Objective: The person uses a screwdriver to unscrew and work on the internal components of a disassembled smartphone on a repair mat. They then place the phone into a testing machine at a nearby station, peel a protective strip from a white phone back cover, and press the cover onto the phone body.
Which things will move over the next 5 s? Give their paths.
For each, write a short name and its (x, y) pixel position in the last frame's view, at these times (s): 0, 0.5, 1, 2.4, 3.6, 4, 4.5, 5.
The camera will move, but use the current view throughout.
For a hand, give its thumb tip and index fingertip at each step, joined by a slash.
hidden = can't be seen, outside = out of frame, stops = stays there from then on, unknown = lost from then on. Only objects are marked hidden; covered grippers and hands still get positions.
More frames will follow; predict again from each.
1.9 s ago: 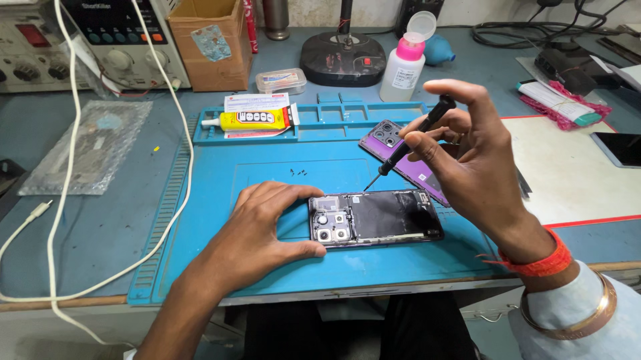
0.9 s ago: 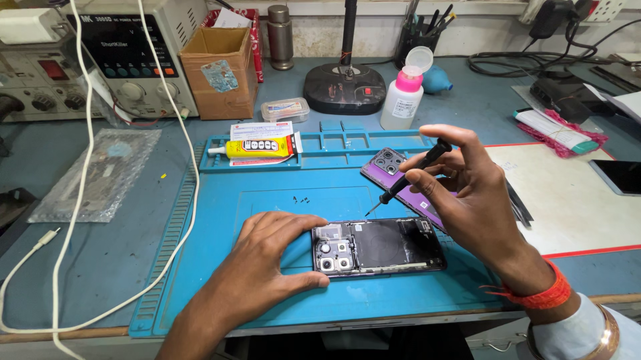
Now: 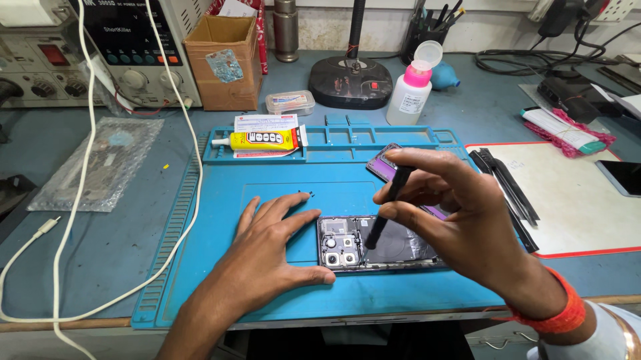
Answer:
black precision screwdriver: (388, 207) (368, 214) (356, 218) (343, 226) (350, 217) (340, 223) (347, 217) (355, 218)
left hand: (332, 286)/(317, 210) (332, 289)/(316, 212) (331, 288)/(316, 210) (332, 287)/(316, 212) (331, 287)/(317, 211) (331, 285)/(317, 210) (332, 286)/(316, 210) (331, 257)/(305, 197)
right hand: (386, 212)/(391, 154) (368, 219)/(372, 164) (344, 229)/(350, 171) (349, 240)/(326, 183) (348, 231)/(347, 163) (350, 236)/(334, 180) (353, 235)/(341, 168) (364, 231)/(355, 168)

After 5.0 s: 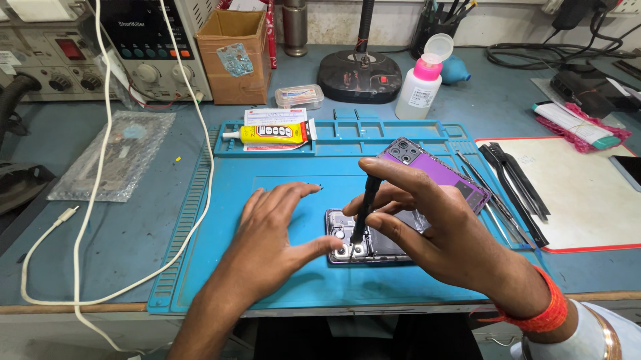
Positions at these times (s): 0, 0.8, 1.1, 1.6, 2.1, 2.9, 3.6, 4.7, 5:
black precision screwdriver: (365, 210) (356, 215) (358, 214) (364, 203) (342, 208) (339, 206) (448, 133) (435, 143) (424, 143)
left hand: (340, 248)/(315, 190) (344, 275)/(333, 199) (341, 279)/(338, 208) (338, 277)/(336, 209) (341, 275)/(325, 204) (339, 275)/(327, 206) (321, 207)/(318, 180) (320, 177)/(317, 176) (344, 197)/(345, 185)
right hand: (373, 223)/(366, 161) (356, 233)/(345, 168) (352, 238)/(350, 173) (364, 223)/(377, 157) (341, 234)/(335, 170) (334, 239)/(330, 167) (438, 139)/(485, 80) (423, 149)/(465, 88) (415, 149)/(458, 84)

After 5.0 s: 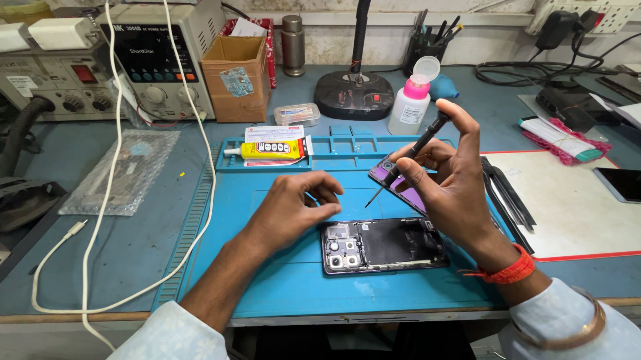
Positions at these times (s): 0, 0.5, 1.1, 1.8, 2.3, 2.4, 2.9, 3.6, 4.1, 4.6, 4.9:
black precision screwdriver: (408, 158) (387, 161) (381, 166) (371, 178) (364, 176) (371, 174) (368, 176) (371, 175) stops
left hand: (336, 208)/(338, 197) (345, 220)/(352, 192) (350, 223)/(357, 195) (338, 226)/(357, 195) (315, 195)/(327, 179) (312, 190)/(321, 176) (315, 202)/(308, 199) (318, 194)/(313, 192) (320, 195)/(315, 192) (323, 198)/(316, 194) (326, 199)/(321, 188)
right hand: (399, 164)/(436, 105) (378, 170)/(412, 107) (378, 181)/(398, 117) (374, 193)/(377, 134) (360, 188)/(362, 131) (367, 188)/(376, 126) (366, 190)/(369, 136) (367, 182)/(375, 129) (373, 186)/(375, 136) (368, 184)/(382, 130) (367, 184)/(383, 130)

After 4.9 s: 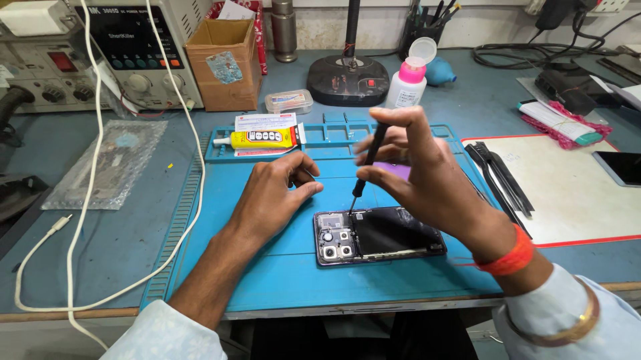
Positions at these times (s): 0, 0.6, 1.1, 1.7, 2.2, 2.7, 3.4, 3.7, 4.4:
black precision screwdriver: (369, 163) (382, 155) (377, 157) (373, 164) (380, 177) (370, 187) (368, 187) stops
left hand: (319, 188)/(314, 177) (332, 204)/(334, 175) (344, 219)/(347, 176) (347, 223)/(354, 186) (349, 206)/(351, 181) (343, 199)/(342, 180) (299, 187)/(292, 181) (299, 193)/(292, 186) (300, 194)/(291, 187)
right hand: (361, 172)/(376, 114) (377, 159)/(400, 102) (374, 164)/(396, 107) (372, 175)/(381, 111) (376, 192)/(383, 123) (374, 201)/(367, 138) (369, 202)/(363, 137) (364, 207)/(358, 141) (361, 206)/(356, 138)

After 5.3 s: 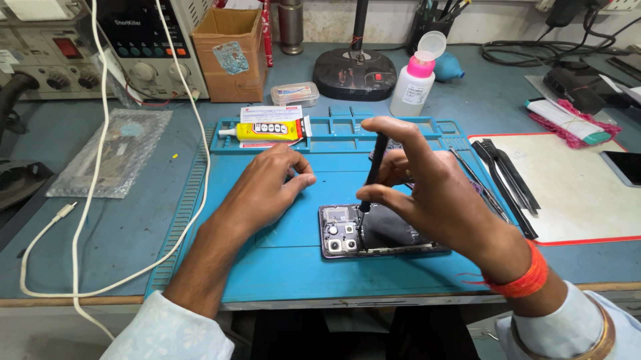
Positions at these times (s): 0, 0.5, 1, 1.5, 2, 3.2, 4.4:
black precision screwdriver: (373, 175) (348, 162) (343, 162) (333, 164) (333, 164) (337, 159) (325, 165)
left hand: (314, 182)/(306, 179) (315, 184)/(311, 176) (314, 184)/(312, 170) (315, 184)/(313, 170) (313, 185)/(313, 170) (308, 180)/(312, 166) (320, 199)/(316, 171)
right hand: (364, 197)/(371, 125) (338, 177)/(355, 110) (336, 177)/(350, 111) (333, 179)/(330, 113) (329, 177)/(329, 116) (332, 176)/(342, 115) (319, 175)/(308, 116)

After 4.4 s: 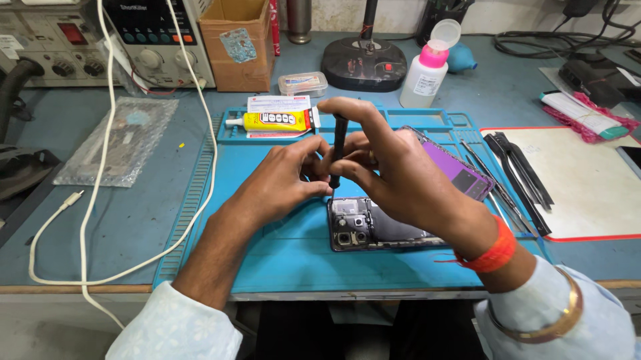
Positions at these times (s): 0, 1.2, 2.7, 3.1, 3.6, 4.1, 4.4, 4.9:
black precision screwdriver: (338, 156) (374, 138) (361, 153) (357, 155) (363, 150) (366, 149) stops
left hand: (330, 191)/(326, 162) (337, 197)/(341, 174) (317, 183)/(310, 168) (314, 183)/(304, 175) (314, 182)/(304, 175) (318, 173)/(310, 168) (321, 174)/(316, 164) (321, 175)/(318, 162)
right hand: (331, 167)/(322, 105) (366, 154)/(381, 82) (354, 165)/(354, 95) (349, 172)/(346, 103) (356, 156)/(360, 92) (358, 156)/(372, 89) (365, 161)/(371, 94) (362, 154)/(365, 88)

